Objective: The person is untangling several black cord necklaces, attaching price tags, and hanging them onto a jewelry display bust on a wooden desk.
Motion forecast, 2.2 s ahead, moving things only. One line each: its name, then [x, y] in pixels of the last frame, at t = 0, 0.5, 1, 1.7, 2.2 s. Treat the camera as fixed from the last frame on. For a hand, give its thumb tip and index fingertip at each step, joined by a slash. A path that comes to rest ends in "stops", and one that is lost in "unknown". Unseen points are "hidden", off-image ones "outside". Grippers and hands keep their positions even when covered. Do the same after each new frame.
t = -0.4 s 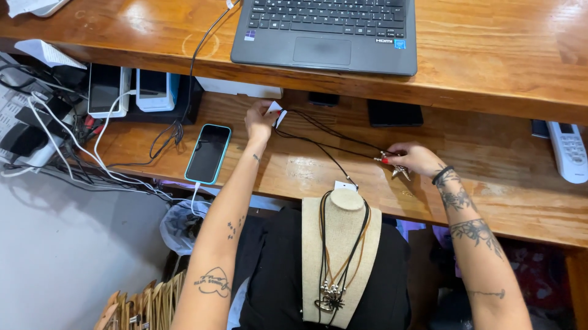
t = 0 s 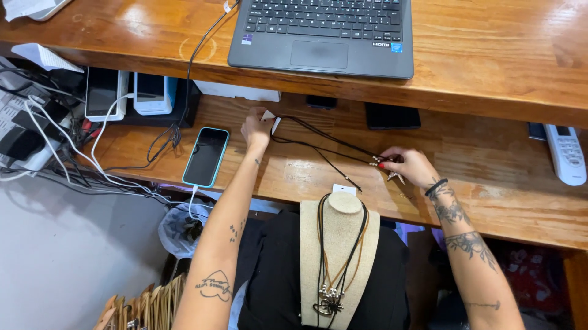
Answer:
black cord necklace with dark pendant and white tag: [342, 253] [342, 253] [342, 251] [342, 267] [382, 241]
left hand: [270, 119]/[265, 112] [283, 127]/[286, 123] [339, 185]/[339, 182] [355, 224]/[355, 194] [341, 292]/[364, 314]
right hand: [380, 165]/[379, 155] [380, 165]/[378, 156] [388, 163]/[390, 149] [365, 222]/[366, 217] [476, 192]/[484, 199]

